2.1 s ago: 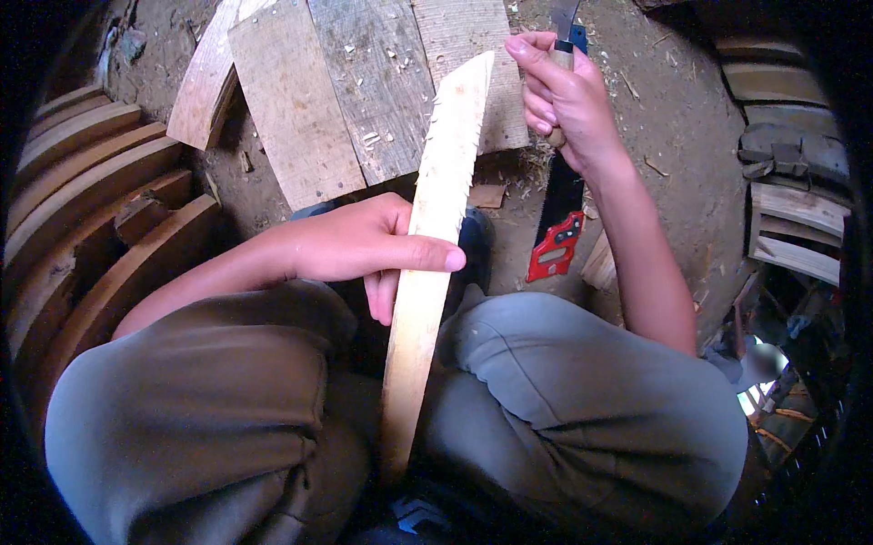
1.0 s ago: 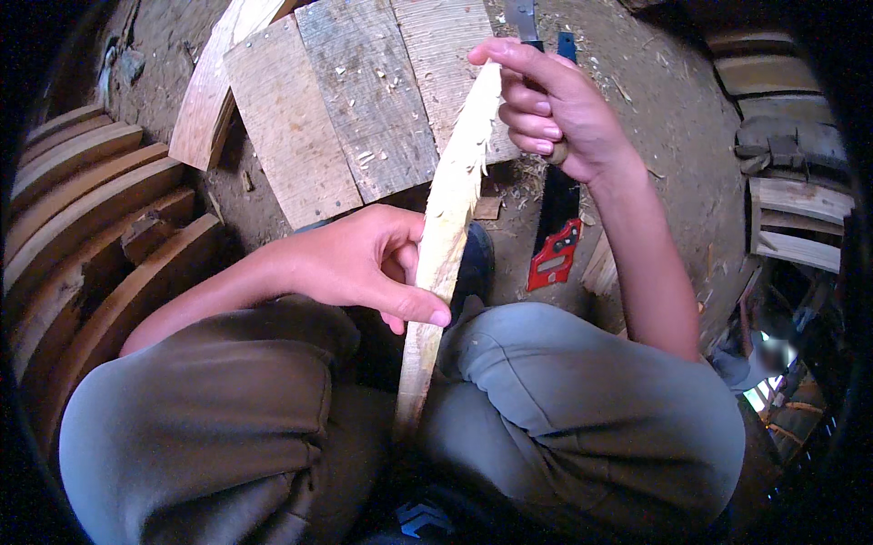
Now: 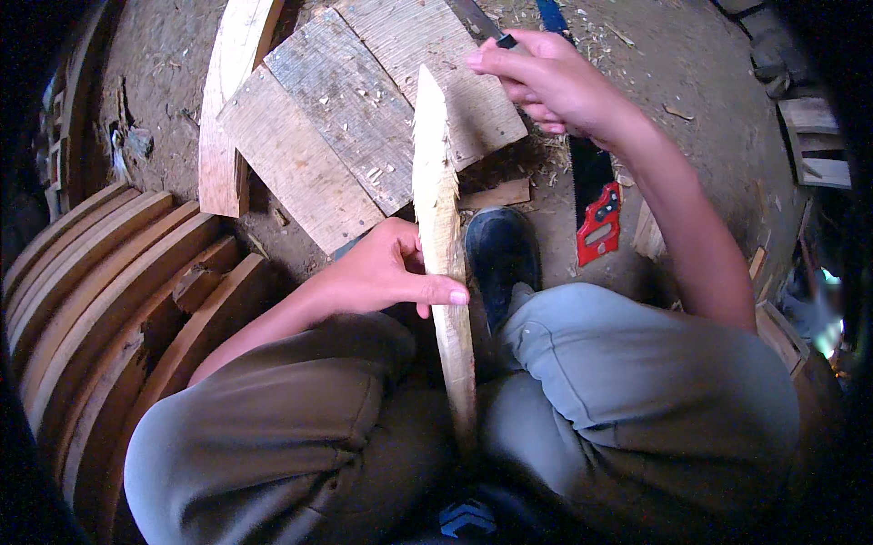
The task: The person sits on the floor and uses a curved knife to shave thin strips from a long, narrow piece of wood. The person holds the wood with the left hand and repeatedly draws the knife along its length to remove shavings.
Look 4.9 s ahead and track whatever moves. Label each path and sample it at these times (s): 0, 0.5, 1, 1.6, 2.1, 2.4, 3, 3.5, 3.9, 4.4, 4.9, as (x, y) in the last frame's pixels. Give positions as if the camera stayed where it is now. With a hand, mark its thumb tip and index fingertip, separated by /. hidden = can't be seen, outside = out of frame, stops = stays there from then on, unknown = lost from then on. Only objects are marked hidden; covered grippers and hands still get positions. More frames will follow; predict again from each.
curved knife with wooden handle: (498, 35) (480, 94) (519, 95) (521, 152) (515, 97) (505, 105) (494, 157) (500, 101) (500, 149) (503, 120) (508, 93)
left hand: (462, 301)/(456, 289) (468, 274)/(461, 279) (455, 281)/(452, 284) (450, 281)/(443, 291) (450, 280)/(447, 287) (447, 282)/(444, 290) (448, 286)/(442, 295) (450, 290)/(444, 292) (462, 280)/(454, 271) (462, 286)/(464, 263) (429, 280)/(480, 277)
right hand: (470, 59)/(481, 73) (491, 110)/(512, 96) (546, 108)/(564, 108) (535, 167)/(548, 152) (531, 123)/(544, 113) (528, 129)/(541, 125) (509, 172)/(522, 158) (520, 118)/(532, 120) (515, 164)/(532, 160) (522, 135)/(534, 138) (529, 109)/(542, 120)

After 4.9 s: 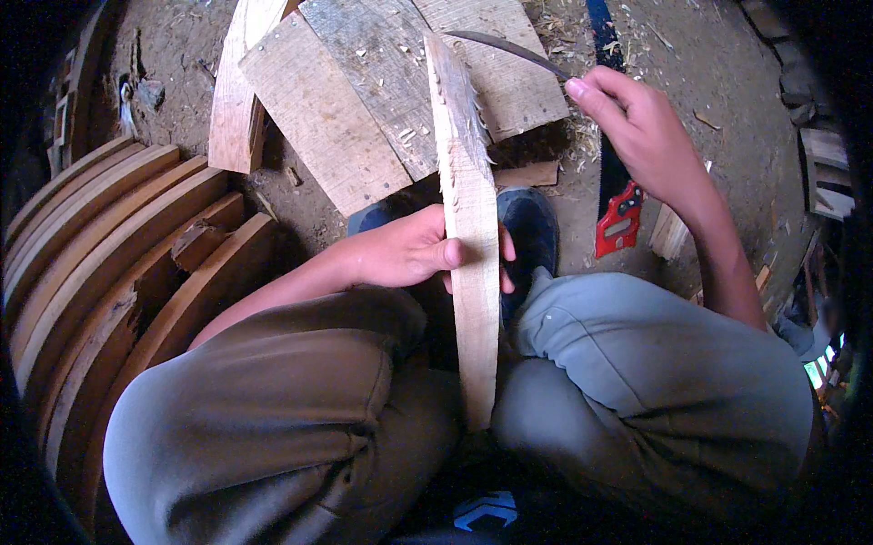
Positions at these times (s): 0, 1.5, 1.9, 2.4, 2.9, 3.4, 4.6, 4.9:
curved knife with wooden handle: (557, 71) (551, 97) (540, 101) (535, 106) (534, 103) (547, 108) (559, 90) (565, 63)
left hand: (463, 252)/(508, 256) (487, 234)/(496, 258) (488, 234)/(495, 258) (485, 234)/(493, 262) (484, 235)/(492, 265) (484, 240)/(492, 269) (506, 245)/(491, 262) (505, 240)/(502, 245)
right hand: (578, 89)/(586, 104) (572, 110)/(581, 117) (561, 116)/(573, 127) (547, 127)/(569, 130) (554, 123)/(577, 126) (566, 124)/(593, 133) (566, 105)/(576, 103) (577, 77)/(584, 90)

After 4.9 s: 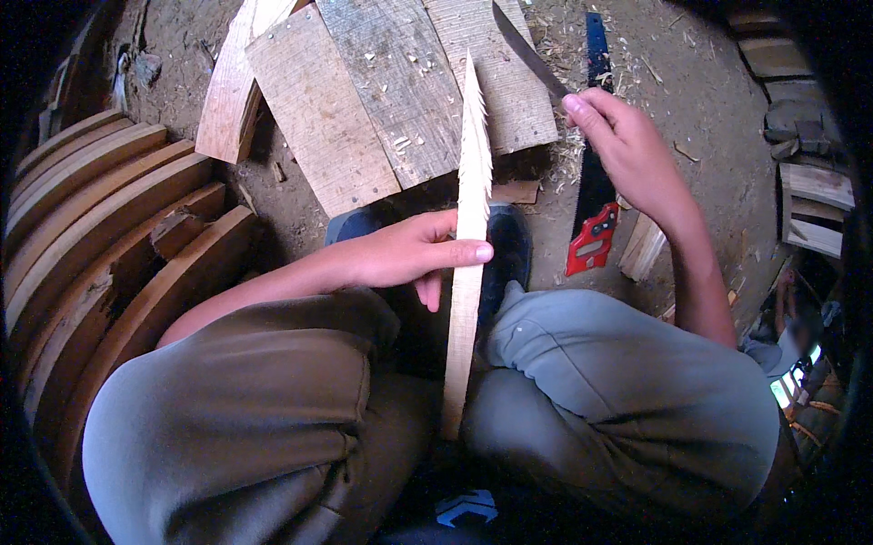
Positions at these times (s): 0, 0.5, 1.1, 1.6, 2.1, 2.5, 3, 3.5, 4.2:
long pointed pale wood piece: (472, 233) (466, 230) (459, 240) (458, 235) (459, 241) (457, 248) stops
curved knife with wooden handle: (561, 90) (579, 88) (546, 123) (539, 118) (540, 127) (538, 133) (527, 105) (540, 129) (528, 115)
left hand: (488, 251)/(481, 256) (480, 261)/(475, 265) (483, 262)/(461, 278) (487, 253)/(463, 278) (483, 258)/(456, 288) (482, 271)/(449, 293) (485, 273)/(450, 294) (484, 270)/(453, 290) (473, 272)/(455, 274)
right hand: (572, 104)/(574, 116) (589, 104)/(597, 113) (566, 131)/(579, 153) (549, 137)/(574, 156) (553, 141)/(580, 162) (541, 149)/(569, 167) (533, 123)/(560, 142) (547, 148)/(574, 164) (523, 126)/(552, 148)

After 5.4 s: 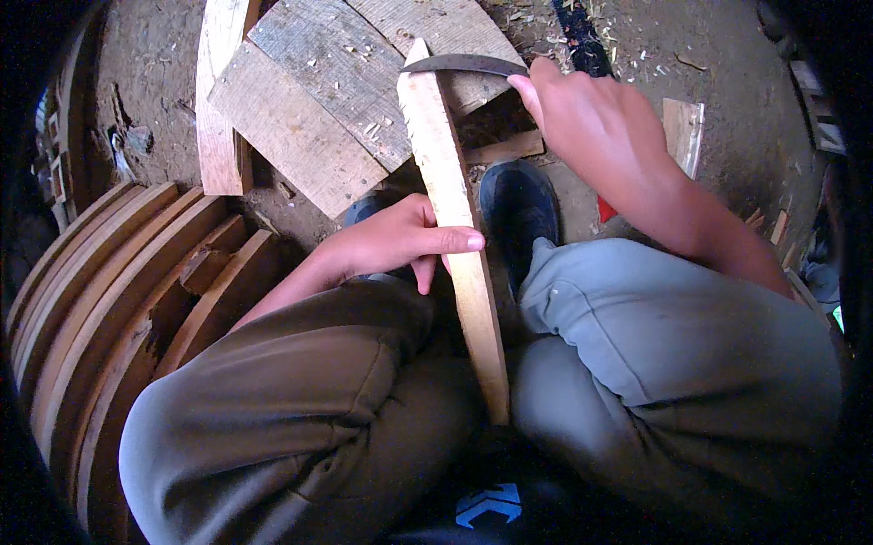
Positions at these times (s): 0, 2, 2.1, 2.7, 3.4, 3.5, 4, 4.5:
long pointed pale wood piece: (454, 218) (451, 216) (452, 215) (450, 211) (459, 218) (458, 220) (473, 217) (474, 216)
curved knife with wooden handle: (510, 69) (494, 54) (498, 54) (489, 49) (519, 28) (500, 12) outside outside
left hand: (478, 241)/(474, 247) (475, 232)/(462, 252) (476, 232)/(465, 252) (480, 232)/(467, 253) (487, 248)/(476, 263) (490, 253)/(478, 266) (505, 266)/(490, 273) (504, 266)/(489, 271)
right hand: (521, 84)/(555, 94) (497, 68)/(533, 80) (499, 68)/(536, 80) (497, 61)/(536, 80) (490, 43)/(519, 53) (466, 43)/(502, 54) (441, 7)/(497, 17) (451, 5)/(480, 22)

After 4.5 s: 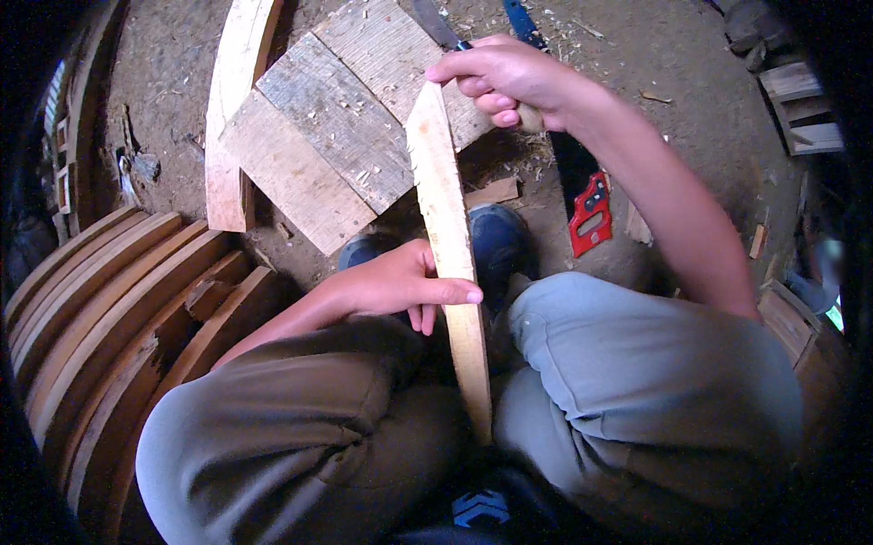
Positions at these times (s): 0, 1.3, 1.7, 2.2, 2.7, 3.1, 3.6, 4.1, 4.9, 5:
curved knife with wooden handle: (457, 44) (447, 45) (446, 40) (466, 41) (470, 37) (470, 36) (471, 80) (473, 119) stops
left hand: (479, 295)/(467, 302) (486, 303)/(468, 311) (487, 303)/(467, 312) (487, 305)/(466, 313) (486, 307)/(469, 313) (487, 306)/(469, 312) (463, 277)/(463, 290) (448, 272)/(462, 268) (466, 302)/(470, 270) (467, 301)/(472, 282)
right hand: (430, 71)/(454, 86) (439, 59)/(440, 79) (446, 54)/(437, 74) (465, 67)/(436, 68) (466, 65)/(443, 60) (463, 58)/(443, 59) (493, 89)/(511, 111) (488, 123)/(512, 139) (487, 130)/(518, 142) (486, 130)/(518, 143)

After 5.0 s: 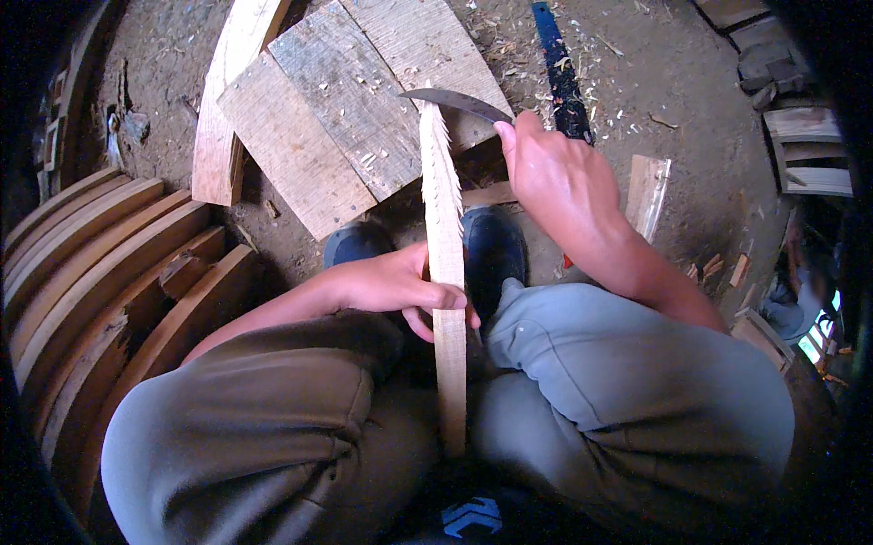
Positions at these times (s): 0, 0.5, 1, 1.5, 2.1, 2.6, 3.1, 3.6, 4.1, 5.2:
long pointed pale wood piece: (446, 268) (446, 266) (449, 263) (450, 264) (451, 262) (448, 263) (452, 264) (453, 262) (470, 256) (478, 258)
curved knife with wooden handle: (495, 114) (490, 107) (493, 78) (497, 108) (491, 95) (498, 112) (500, 111) (499, 83) (512, 54) (504, 35)
left hand: (465, 302)/(468, 283) (462, 303)/(468, 271) (463, 308)/(470, 288) (465, 305)/(474, 301) (469, 303)/(473, 304) (465, 303)/(471, 308) (469, 302)/(472, 311) (471, 306)/(473, 296) (489, 313)/(488, 290) (492, 323)/(494, 296)
right hand: (506, 129)/(534, 147) (492, 126)/(525, 142) (509, 92)/(534, 107) (514, 115)/(538, 131) (508, 105)/(531, 117) (515, 124)/(543, 136) (507, 125)/(538, 142) (513, 97)/(534, 109) (496, 64)/(472, 76) (493, 43)/(473, 59)

